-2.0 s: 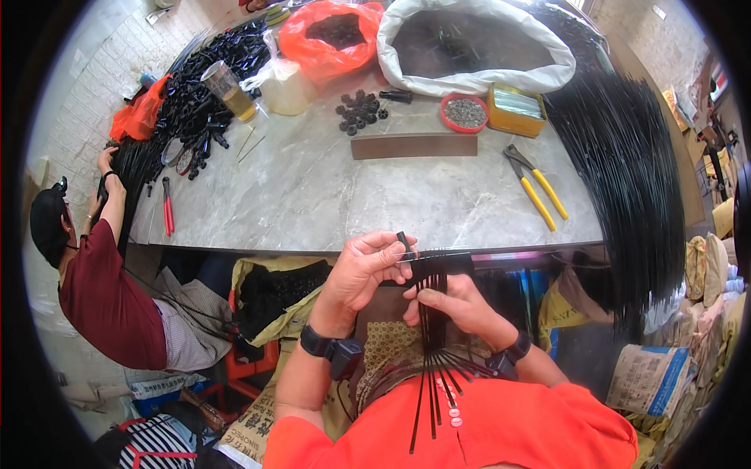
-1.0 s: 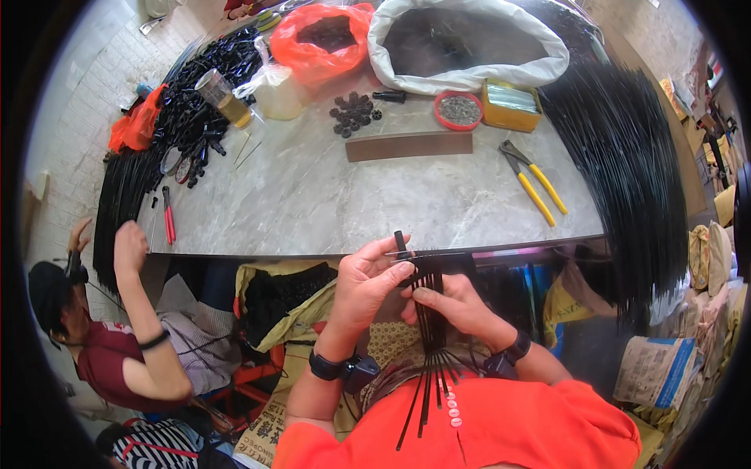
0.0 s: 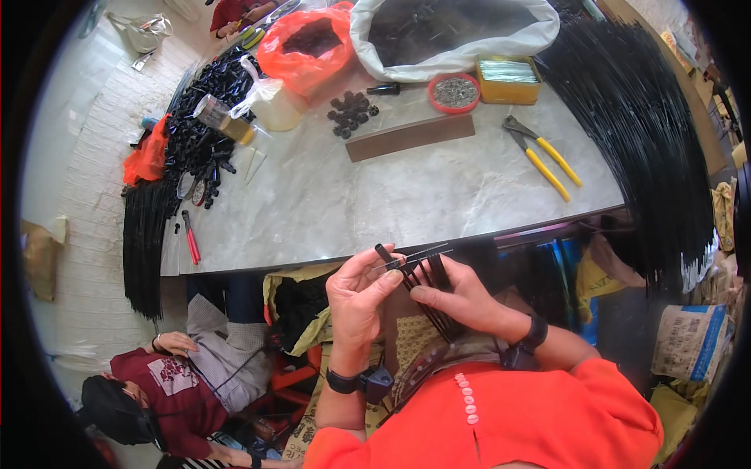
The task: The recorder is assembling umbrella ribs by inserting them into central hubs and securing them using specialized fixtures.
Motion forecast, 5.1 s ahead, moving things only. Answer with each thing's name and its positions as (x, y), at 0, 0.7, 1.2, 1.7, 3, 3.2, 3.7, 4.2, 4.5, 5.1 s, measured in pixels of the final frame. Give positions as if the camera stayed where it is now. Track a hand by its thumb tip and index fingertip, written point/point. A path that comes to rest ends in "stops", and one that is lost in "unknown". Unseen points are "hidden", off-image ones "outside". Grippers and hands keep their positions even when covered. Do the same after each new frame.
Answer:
bundle of black umbrella ribs wired to a hub: (435, 308) (417, 316) (408, 313) (406, 313) (412, 312) (412, 314) (412, 314) (408, 314) (408, 313) (415, 314)
left hand: (399, 275)/(388, 244) (381, 293)/(372, 264) (368, 290)/(358, 264) (367, 290)/(352, 267) (371, 290)/(363, 268) (368, 290)/(360, 268) (370, 293)/(360, 269) (367, 294)/(358, 270) (367, 294)/(360, 269) (371, 290)/(367, 268)
right hand: (415, 293)/(412, 274) (395, 298)/(391, 277) (388, 296)/(387, 286) (386, 296)/(386, 288) (395, 291)/(392, 282) (396, 294)/(393, 284) (395, 296)/(396, 289) (392, 296)/(393, 289) (393, 290)/(396, 288) (394, 287)/(396, 284)

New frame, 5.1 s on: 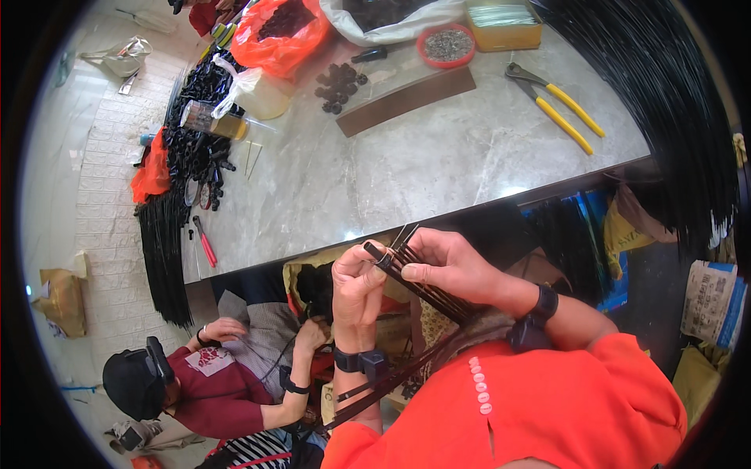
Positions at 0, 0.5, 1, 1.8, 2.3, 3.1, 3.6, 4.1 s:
bundle of black umbrella ribs wired to a hub: (432, 295) (432, 293) (434, 297) (431, 301) (446, 300) (481, 296) (487, 268) (482, 270)
left hand: (383, 274)/(375, 251) (380, 273)/(369, 248) (381, 272)/(375, 257) (383, 280)/(375, 269) (404, 277)/(397, 269) (456, 257)/(459, 249) (395, 128)/(397, 122) (375, 61)/(371, 57)
right hand: (406, 269)/(409, 264) (409, 271)/(408, 265) (409, 273)/(414, 269) (406, 279)/(413, 275) (425, 280)/(426, 275) (477, 272)/(459, 261) (480, 241)/(475, 237) (476, 240)/(471, 237)

